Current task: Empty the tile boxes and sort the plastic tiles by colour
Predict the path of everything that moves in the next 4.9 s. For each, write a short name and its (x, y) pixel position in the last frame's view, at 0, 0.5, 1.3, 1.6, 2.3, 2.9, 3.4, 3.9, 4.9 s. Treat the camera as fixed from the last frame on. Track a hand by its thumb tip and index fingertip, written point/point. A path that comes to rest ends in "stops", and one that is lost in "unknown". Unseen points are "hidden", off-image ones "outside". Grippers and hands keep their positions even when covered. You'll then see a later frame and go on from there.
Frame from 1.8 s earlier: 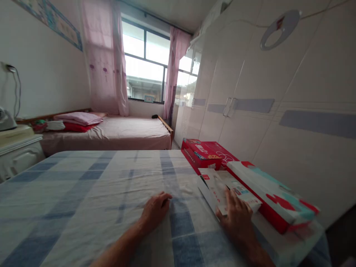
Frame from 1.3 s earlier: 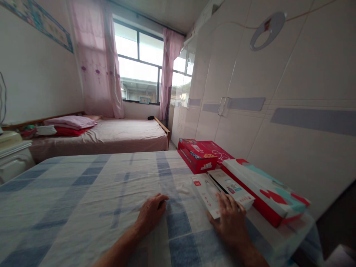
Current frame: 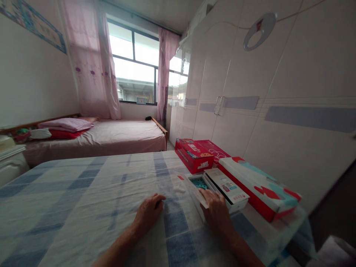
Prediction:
small white box lid with red logo: (188, 193) (210, 183) (181, 177) (146, 179) (145, 189) (144, 190) (143, 191) (143, 182) (121, 201)
small white box base: (201, 191) (201, 191) (148, 206) (67, 223) (14, 227) outside outside (57, 215) (119, 208)
teal plastic tiles: (199, 183) (199, 183) (158, 194) (95, 207) (40, 233) outside stops
left hand: (160, 202)/(166, 201) (186, 203)/(186, 208) (147, 190)/(171, 185) (78, 205)/(103, 199) unknown
right hand: (201, 198)/(199, 189) (212, 196)/(210, 194) (181, 206)/(180, 191) (147, 188)/(145, 186) (145, 198)/(147, 197) (144, 196)/(145, 195) (143, 196)/(144, 198) (140, 199)/(143, 189) (133, 203)/(132, 196)

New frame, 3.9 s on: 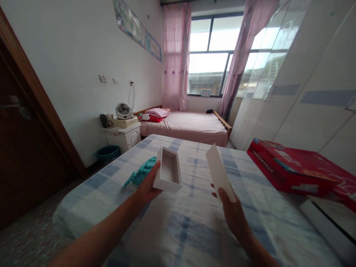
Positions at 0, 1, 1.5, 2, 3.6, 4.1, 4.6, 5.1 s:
small white box lid with red logo: (220, 173) (200, 180) (183, 145) (167, 141) stops
small white box base: (169, 169) (199, 184) (183, 153) (167, 148) stops
small white box lid with blue print: (337, 217) (337, 217) hidden hidden (335, 213) (276, 221) stops
small white box base: (323, 226) (323, 226) (323, 226) (323, 226) (323, 226) (255, 198) (204, 177) (165, 161)
purple plastic tiles: hidden hidden hidden hidden outside (294, 227) (224, 191) (177, 166)
right hand: (220, 187)/(218, 179) (214, 187)/(207, 180) (188, 150)/(187, 150) (173, 143)/(174, 144) outside/(350, 220) unknown

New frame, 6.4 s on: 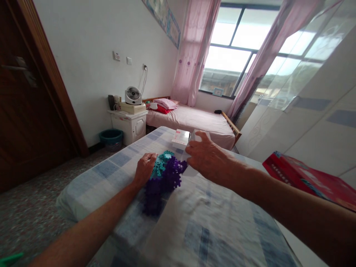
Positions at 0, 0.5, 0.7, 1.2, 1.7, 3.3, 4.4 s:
small white box lid with blue print: (300, 251) (300, 251) (300, 251) (300, 251) (300, 251) hidden (198, 141)
small white box base: (195, 154) (201, 151) (213, 159) (216, 169) (208, 149) (197, 147) (197, 147)
purple plastic tiles: (165, 184) (172, 181) stops
left hand: (156, 153)/(159, 156) (157, 156)/(160, 154) (163, 174)/(167, 157) (164, 193)/(173, 168) (160, 155)/(158, 153) stops
right hand: (192, 161)/(195, 169) (206, 168)/(207, 178) (222, 168)/(218, 174) (230, 176)/(226, 179) (212, 153)/(210, 153) unknown

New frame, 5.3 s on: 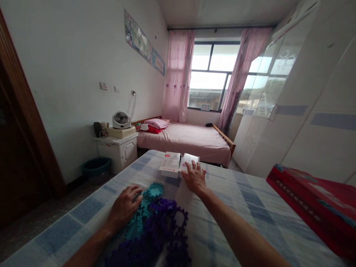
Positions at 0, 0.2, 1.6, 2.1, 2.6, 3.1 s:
left hand: (141, 194)/(143, 192) (140, 191)/(142, 190) outside outside outside/(251, 266) outside/(244, 249)
right hand: (183, 171)/(185, 164) (192, 197)/(192, 182) unknown

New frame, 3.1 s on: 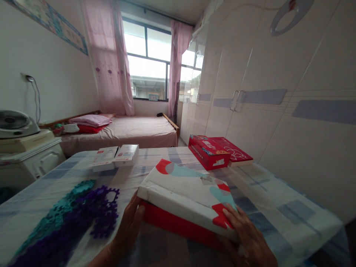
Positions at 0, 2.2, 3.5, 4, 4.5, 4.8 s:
red shoebox base: (184, 226) (138, 181) (98, 168) (115, 157) (111, 161) (108, 155)
white, teal and red shoebox lid: (188, 194) (226, 188) stops
lime green plastic tiles: hidden (148, 175) (95, 211) (99, 218) (95, 228) (95, 228)
single lime green tile: hidden hidden (1, 221) (58, 200) (44, 213) (35, 208)
left hand: (142, 204)/(148, 188) (75, 203)/(82, 192) (69, 207)/(76, 198) (69, 207)/(77, 199) (67, 207)/(75, 199) (64, 207)/(72, 199)
right hand: (222, 235)/(224, 211) (120, 166)/(143, 165) (29, 179)/(60, 169) (75, 191)/(95, 180) (54, 198)/(99, 185) (45, 201)/(103, 183)

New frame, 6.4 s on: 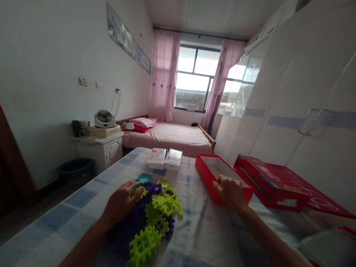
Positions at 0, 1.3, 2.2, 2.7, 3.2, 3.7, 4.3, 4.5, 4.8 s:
red shoebox base: (221, 178) (193, 164) (200, 172) stops
white, teal and red shoebox lid: (328, 251) hidden outside outside (318, 152) (202, 147) (195, 158) stops
left hand: (143, 189)/(142, 185) (139, 185)/(140, 187) (132, 187)/(135, 183) (129, 182)/(131, 180) (131, 184)/(133, 183) (132, 184)/(134, 184) (132, 182)/(134, 180) (166, 194)/(167, 190) (216, 253)/(223, 245)
right hand: (216, 182)/(218, 184) (181, 174)/(179, 171) outside unknown

